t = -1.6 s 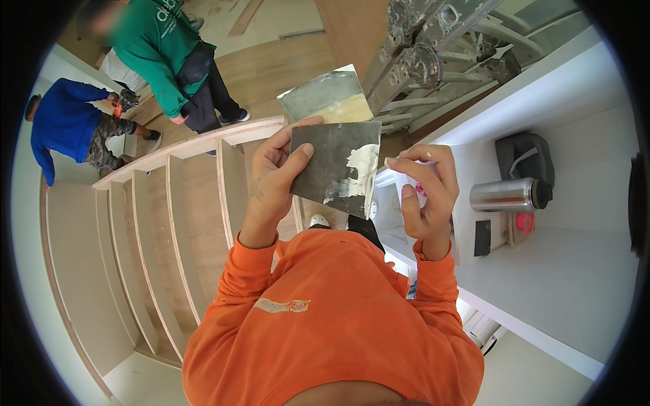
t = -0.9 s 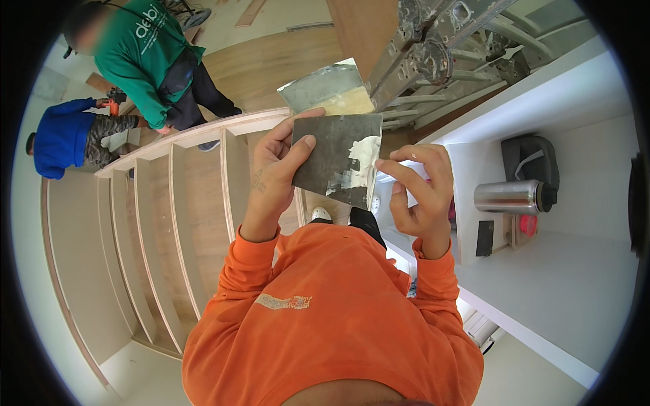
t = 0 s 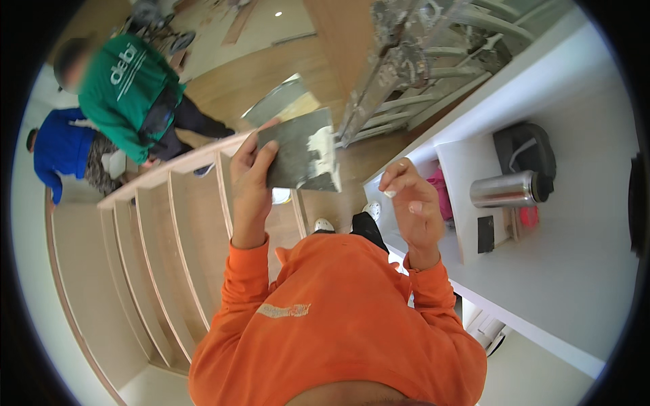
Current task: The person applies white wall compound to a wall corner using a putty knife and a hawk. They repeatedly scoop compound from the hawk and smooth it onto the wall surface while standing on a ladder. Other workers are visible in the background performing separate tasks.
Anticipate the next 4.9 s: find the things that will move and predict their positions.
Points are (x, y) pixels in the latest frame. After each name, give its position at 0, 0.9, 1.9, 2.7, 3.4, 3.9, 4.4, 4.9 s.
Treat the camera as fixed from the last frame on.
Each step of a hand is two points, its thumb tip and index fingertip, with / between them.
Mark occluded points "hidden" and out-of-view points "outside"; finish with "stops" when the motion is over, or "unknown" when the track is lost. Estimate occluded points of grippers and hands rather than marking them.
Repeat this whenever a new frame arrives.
pair of metal putty scraper blades: (297, 138) (291, 95) (293, 102) stops
left hand: (273, 142)/(276, 121) (264, 102)/(267, 85) (263, 111)/(262, 88) (261, 112)/(269, 92) (266, 111)/(269, 99) (262, 113)/(262, 93) stops

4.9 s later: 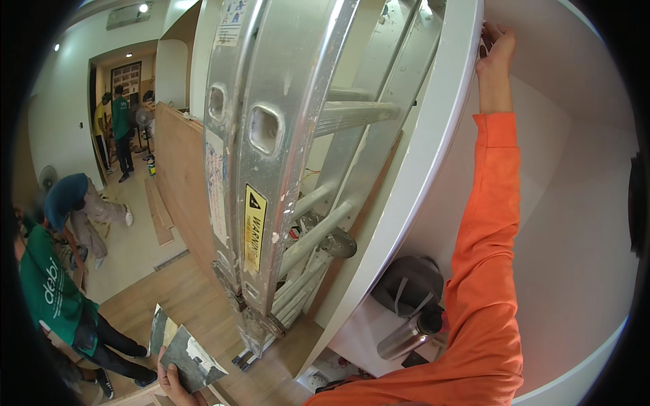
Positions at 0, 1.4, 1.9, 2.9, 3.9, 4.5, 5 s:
pair of metal putty scraper blades: (187, 351) (187, 357) (187, 359) (195, 367) (198, 357) (190, 327) (197, 334)
left hand: (168, 364)/(161, 346) (168, 368)/(164, 352) (169, 370)/(164, 354) (179, 378)/(173, 362) (183, 366)/(176, 349) (176, 342)/(174, 328) (183, 348)/(180, 336)
right hand: (502, 28)/(494, 23) (480, 34)/(471, 31) (467, 39)/(464, 36) (275, 342)/(268, 334) (323, 279)/(323, 276) (443, 86)/(437, 89) (440, 79)/(436, 80)

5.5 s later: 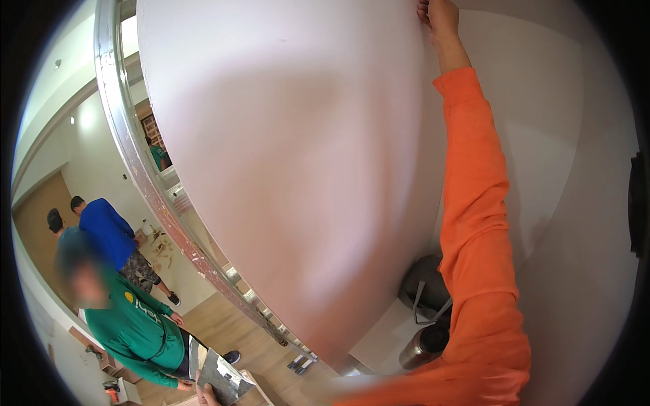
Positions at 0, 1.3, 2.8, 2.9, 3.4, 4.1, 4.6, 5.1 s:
pair of metal putty scraper blades: (216, 371) (217, 359) (192, 384) (191, 389) (192, 396) (225, 401) (221, 393) (228, 382)
left hand: (204, 385)/(203, 376) (204, 368)/(201, 358) (184, 392)/(181, 379) (183, 395)/(180, 382) (188, 403)/(182, 391) outside/(214, 401) (215, 404)/(209, 392) (219, 392)/(214, 380)
right hand: outside outside (144, 311)/(137, 281) (205, 356)/(191, 352) outside/(213, 400) (255, 396)/(252, 396) outside outside

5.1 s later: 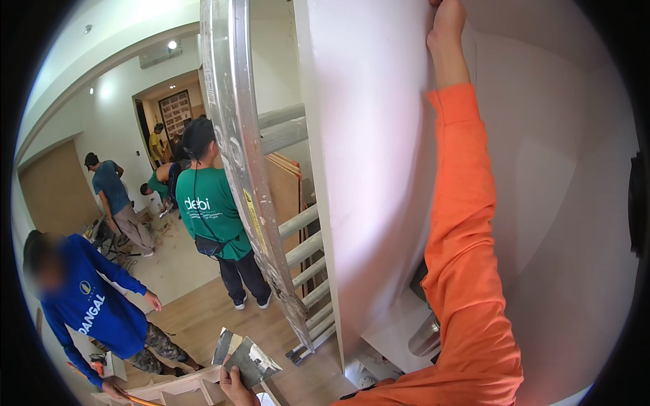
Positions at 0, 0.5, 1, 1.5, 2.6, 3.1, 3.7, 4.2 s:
right hand: outside outside (452, 4)/(428, 2) outside outside (447, 25)/(422, 10) outside outside

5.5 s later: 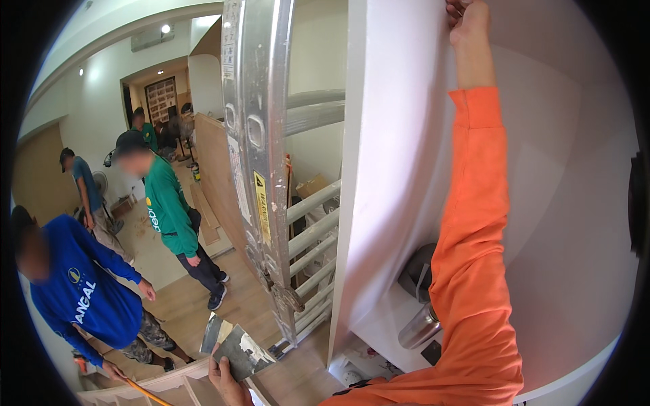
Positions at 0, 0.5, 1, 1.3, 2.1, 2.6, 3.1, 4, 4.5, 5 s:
pair of metal putty scraper blades: (236, 347) (237, 348) (234, 351) (231, 349) (233, 349) (235, 351) (234, 352) (243, 364) (251, 366) (237, 374)
left hand: (222, 359)/(216, 344) (225, 359)/(220, 345) (224, 362)/(218, 349) (218, 360)/(213, 347) (219, 362)/(214, 346) (222, 363)/(216, 348) (222, 365)/(217, 351) (220, 378)/(216, 348) (227, 378)/(225, 349) (212, 385)/(208, 355)
right hand: (462, 0)/outside outside outside (468, 37)/(453, 21) outside outside (460, 2)/outside (286, 375)/(223, 331) (299, 366)/(238, 339) (290, 360)/(241, 354)

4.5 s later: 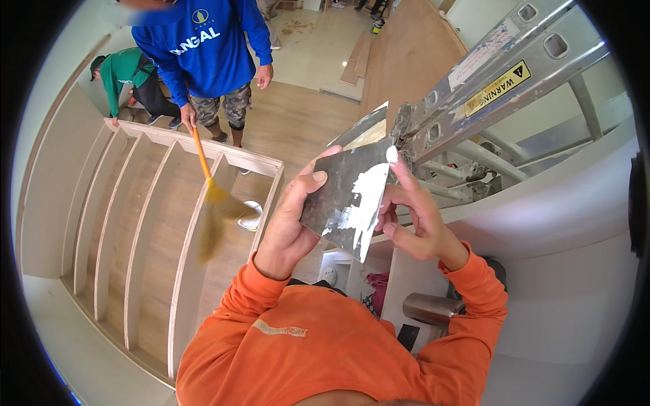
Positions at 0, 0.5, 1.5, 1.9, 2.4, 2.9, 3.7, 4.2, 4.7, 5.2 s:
pair of metal putty scraper blades: (349, 185) (330, 180) (332, 183) (332, 182) (332, 184) (317, 178) (319, 178) (329, 158) (346, 148) (356, 152)
left hand: (319, 173)/(337, 151) (298, 167)/(317, 141) (309, 183)/(318, 156) (309, 182)/(319, 155) (309, 179)/(320, 155) (293, 177)/(304, 157) (294, 176)/(307, 157) (306, 157)/(317, 142) (320, 144)/(332, 124) (334, 148)/(344, 130)
right hand: (389, 225)/(383, 151) (388, 213)/(380, 164) (404, 206)/(379, 180) (402, 215)/(377, 192) (395, 229)/(377, 210) (442, 248)/(429, 227) unknown

